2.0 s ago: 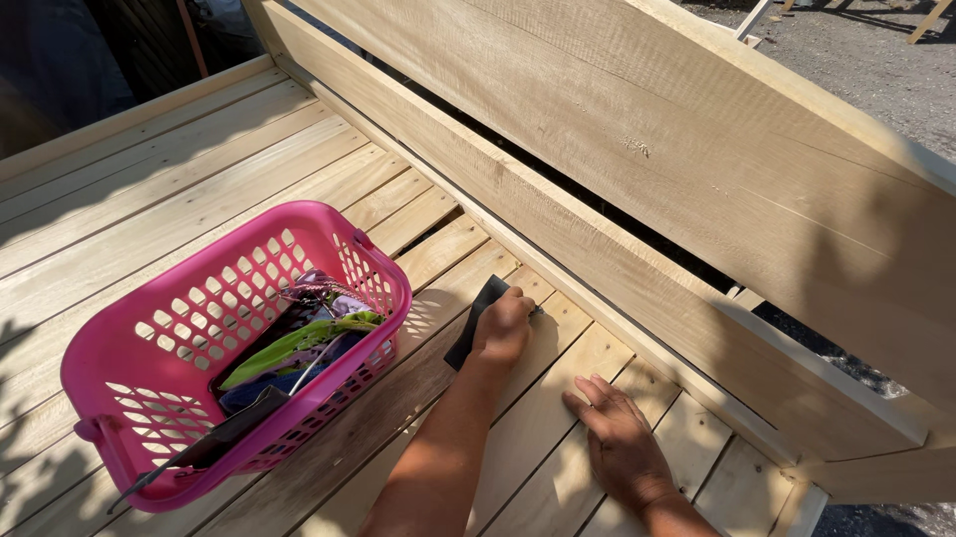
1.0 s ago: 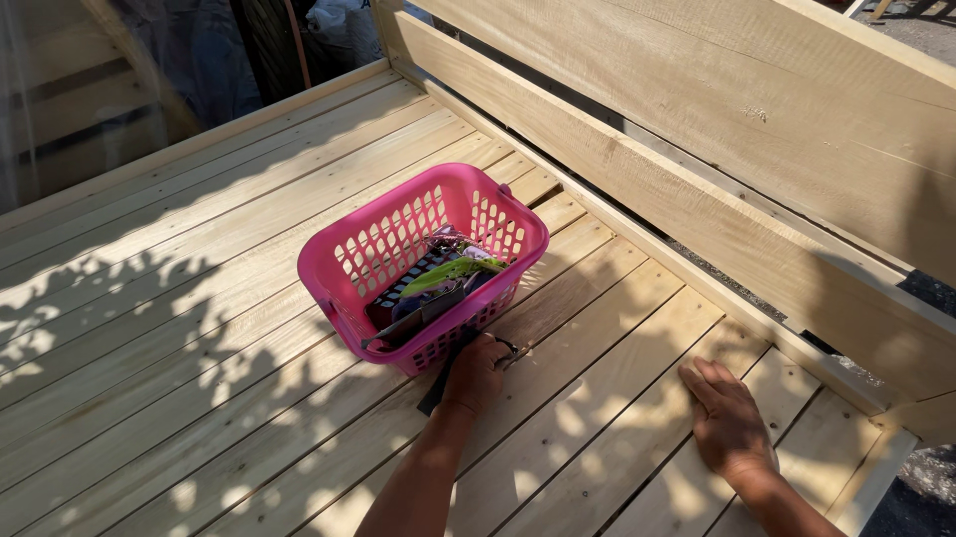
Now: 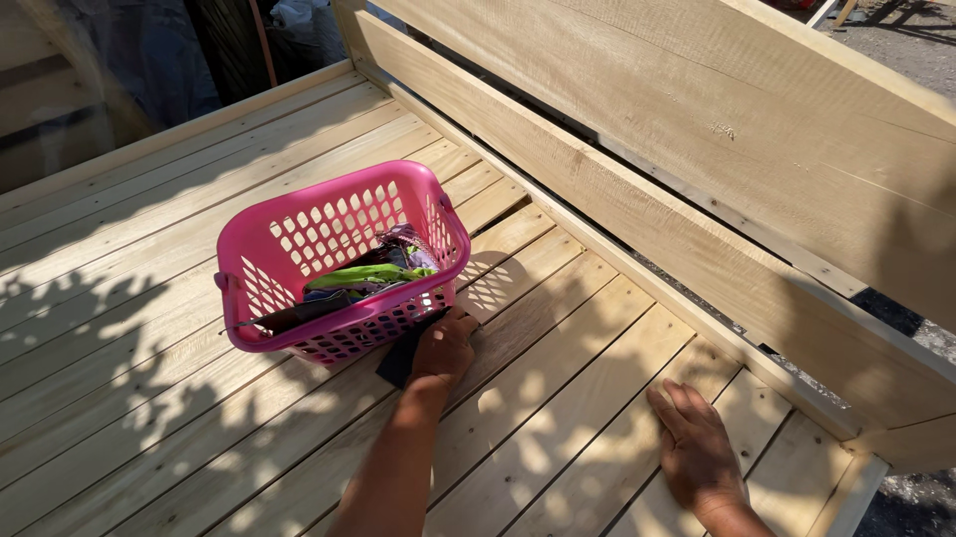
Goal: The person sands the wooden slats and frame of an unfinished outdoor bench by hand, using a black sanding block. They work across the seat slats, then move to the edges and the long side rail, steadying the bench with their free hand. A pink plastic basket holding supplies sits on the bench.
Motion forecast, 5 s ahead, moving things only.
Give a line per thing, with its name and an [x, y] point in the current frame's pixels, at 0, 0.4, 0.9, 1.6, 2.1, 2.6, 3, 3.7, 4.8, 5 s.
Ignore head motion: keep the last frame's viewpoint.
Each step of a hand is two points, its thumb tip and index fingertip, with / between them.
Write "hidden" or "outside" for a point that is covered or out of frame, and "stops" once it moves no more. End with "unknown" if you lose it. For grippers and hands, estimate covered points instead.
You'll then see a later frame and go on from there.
black sandpaper: [412, 349] [391, 358] [467, 311] [488, 298] [298, 429] [391, 365] [330, 409] [303, 433] [315, 425] [304, 431]
left hand: [461, 336]/[476, 324] [440, 355]/[450, 347] [512, 309]/[521, 301] [531, 292]/[541, 291] [351, 419]/[371, 403] [431, 364]/[448, 349] [378, 403]/[398, 387] [356, 417]/[373, 403] [372, 406]/[382, 396] [357, 419]/[370, 403]
right hand: [670, 426]/[653, 391] [668, 430]/[649, 394] [618, 397]/[614, 358] [625, 400]/[616, 360] [631, 382]/[618, 347] [639, 383]/[624, 349] [642, 381]/[627, 347] [625, 377]/[622, 342] [461, 444]/[449, 405] [470, 439]/[455, 403]

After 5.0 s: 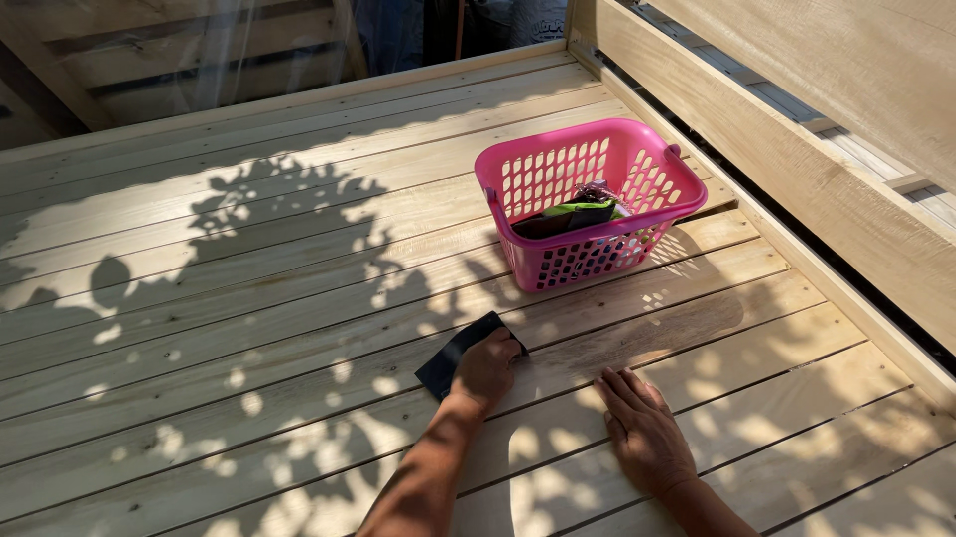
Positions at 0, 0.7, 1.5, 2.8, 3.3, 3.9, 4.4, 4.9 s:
black sandpaper: [463, 354] [348, 396] [297, 415] [447, 357] [412, 365] [221, 426] [110, 467] [163, 448]
left hand: [508, 359]/[523, 350] [403, 396]/[411, 385] [358, 407]/[361, 395] [495, 357]/[507, 349] [466, 354]/[474, 349] [278, 415]/[295, 405] [175, 459]/[191, 450] [226, 441]/[238, 431]
right hand: [607, 414]/[599, 377] [613, 409]/[604, 375] [615, 409]/[605, 377] [604, 413]/[590, 379] [578, 415]/[571, 377] [444, 439]/[442, 398] [440, 445]/[444, 403] [438, 444]/[439, 406]

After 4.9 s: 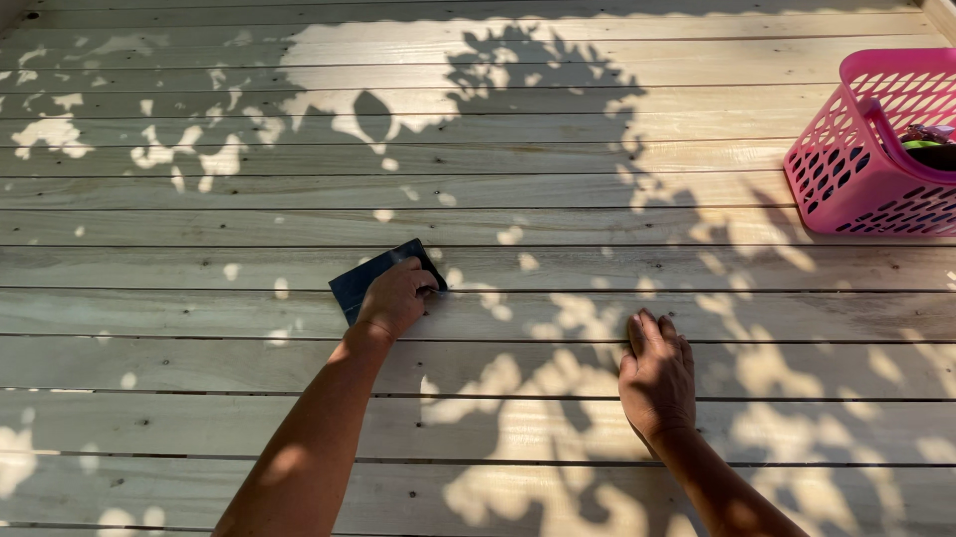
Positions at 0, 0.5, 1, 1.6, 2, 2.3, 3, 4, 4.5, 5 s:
black sandpaper: [382, 279] [560, 273] [446, 274] [234, 280] [264, 255] [416, 236] [457, 234] [567, 237] [450, 240] [638, 237]
left hand: [431, 290]/[441, 284] [606, 285]/[626, 277] [488, 284]/[503, 278] [291, 292]/[299, 286] [321, 257]/[328, 252] [455, 253]/[467, 246] [502, 244]/[518, 241] [610, 251]/[626, 246] [497, 256]/[509, 248] [686, 248]/[703, 247]
right hand: [627, 353]/[634, 319] [622, 356]/[627, 314] [624, 345]/[640, 314] [573, 350]/[593, 317] [571, 360]/[592, 324] [569, 363]/[590, 328] [534, 365]/[556, 328] [665, 335]/[661, 301] [753, 330]/[756, 298] [732, 337]/[732, 302]

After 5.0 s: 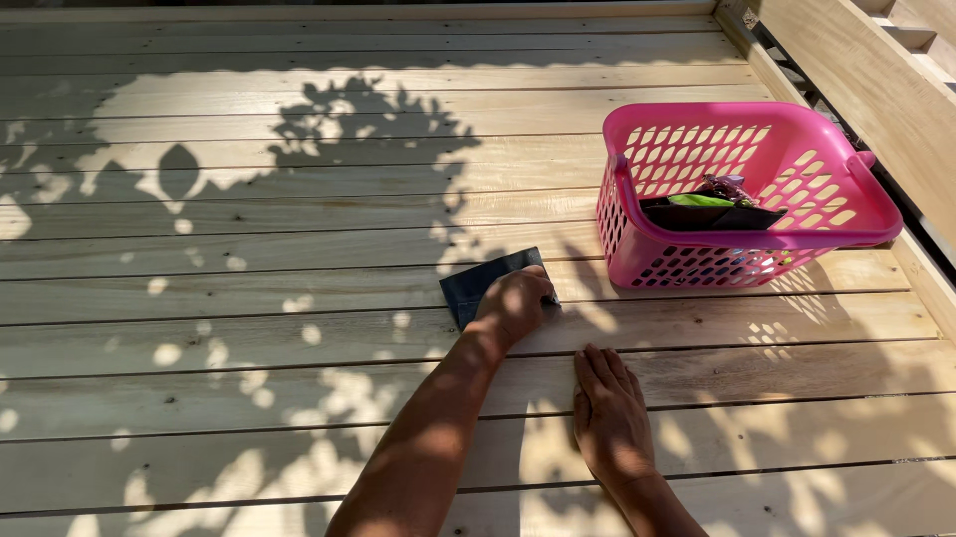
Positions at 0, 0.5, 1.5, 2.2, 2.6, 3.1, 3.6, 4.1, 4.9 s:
black sandpaper: [491, 288] [476, 294] [422, 305] [285, 311] [303, 309] [483, 294] [535, 291] [509, 290] [802, 286]
pink plastic basket with supplies: [742, 195] [742, 195] [575, 186] [393, 171] [281, 175] [231, 176] stops
left hand: [539, 298]/[556, 296] [522, 307]/[535, 302] [475, 314]/[492, 305] [330, 315]/[350, 306] [346, 313]/[361, 306] [529, 305]/[540, 297] [572, 305]/[588, 300] [555, 299]/[568, 295] [868, 305]/[875, 298]
right hand: [582, 391]/[583, 353] [703, 336]/[722, 296] [608, 264]/[616, 226] [453, 248]/[453, 207] [404, 276]/[388, 227] [545, 271]/[537, 249] [652, 299]/[639, 282] [732, 313]/[718, 298] [860, 347]/[857, 327]

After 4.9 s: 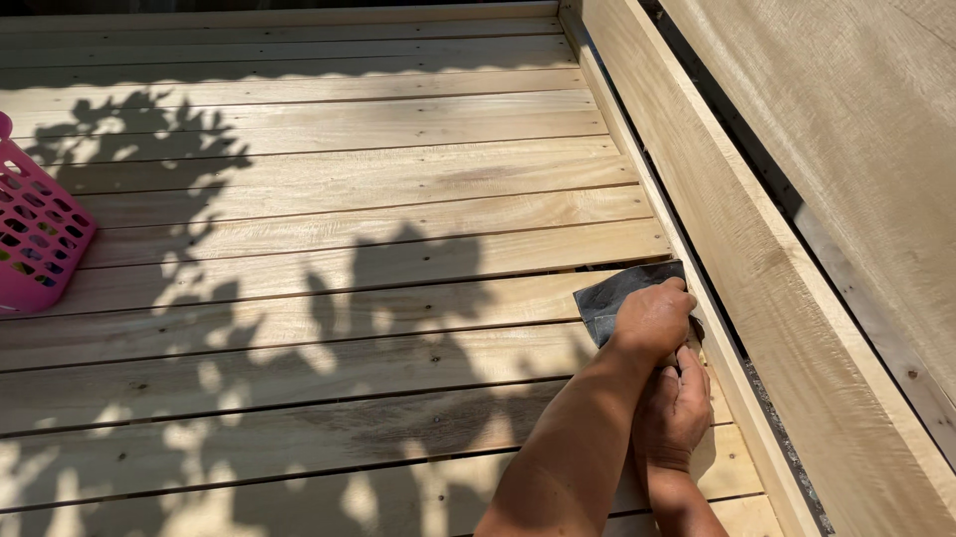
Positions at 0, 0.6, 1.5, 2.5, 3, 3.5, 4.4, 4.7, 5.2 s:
black sandpaper: [627, 301] [460, 307] [215, 373] [370, 364] [280, 388] [443, 358] [443, 356] [390, 360] [297, 367]
left hand: [684, 320]/[693, 312] [509, 312]/[519, 319] [275, 377]/[291, 369] [425, 379]/[432, 380] [340, 391]/[348, 390] [506, 375]/[507, 374] [502, 377]/[506, 372] [451, 377]/[455, 372] [357, 376]/[368, 378]
right hand: [671, 367]/[676, 344] [619, 390]/[616, 374] [575, 412]/[580, 397] [571, 417]/[578, 398] [571, 418]/[576, 399] [572, 417]/[578, 397] [568, 421]/[573, 401] stops

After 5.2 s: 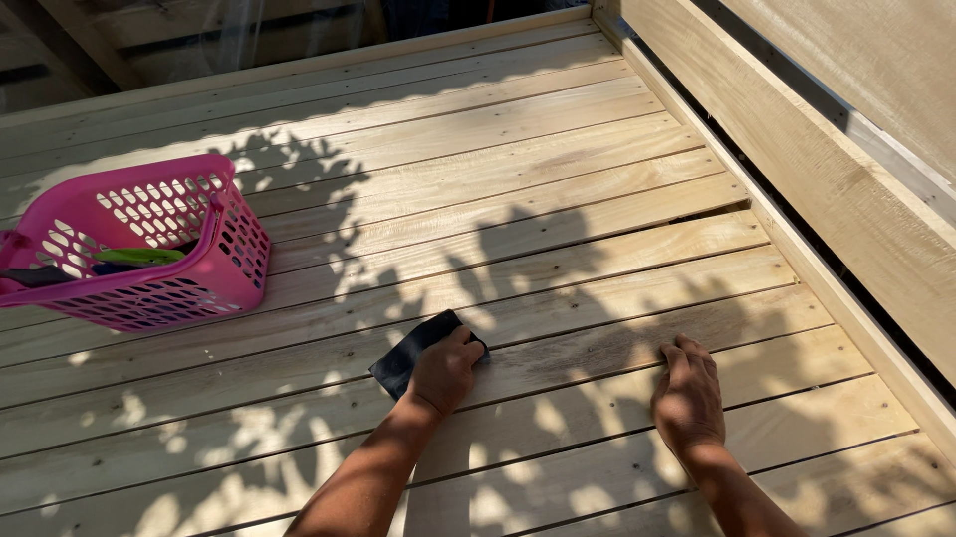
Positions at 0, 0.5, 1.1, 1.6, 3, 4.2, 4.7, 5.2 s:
black sandpaper: [420, 352] [525, 342] [535, 359] [825, 377] [874, 319] [868, 269] [904, 334] [879, 302]
left hand: [471, 354]/[480, 354] [579, 341]/[588, 328] [574, 369]/[551, 321] [854, 405]/[838, 356] [932, 340]/[878, 298] [927, 304]/[883, 262] outside outside
right hand: [670, 370]/[666, 345] [694, 409]/[702, 375] [787, 504]/[810, 466] outside outside outside outside outside

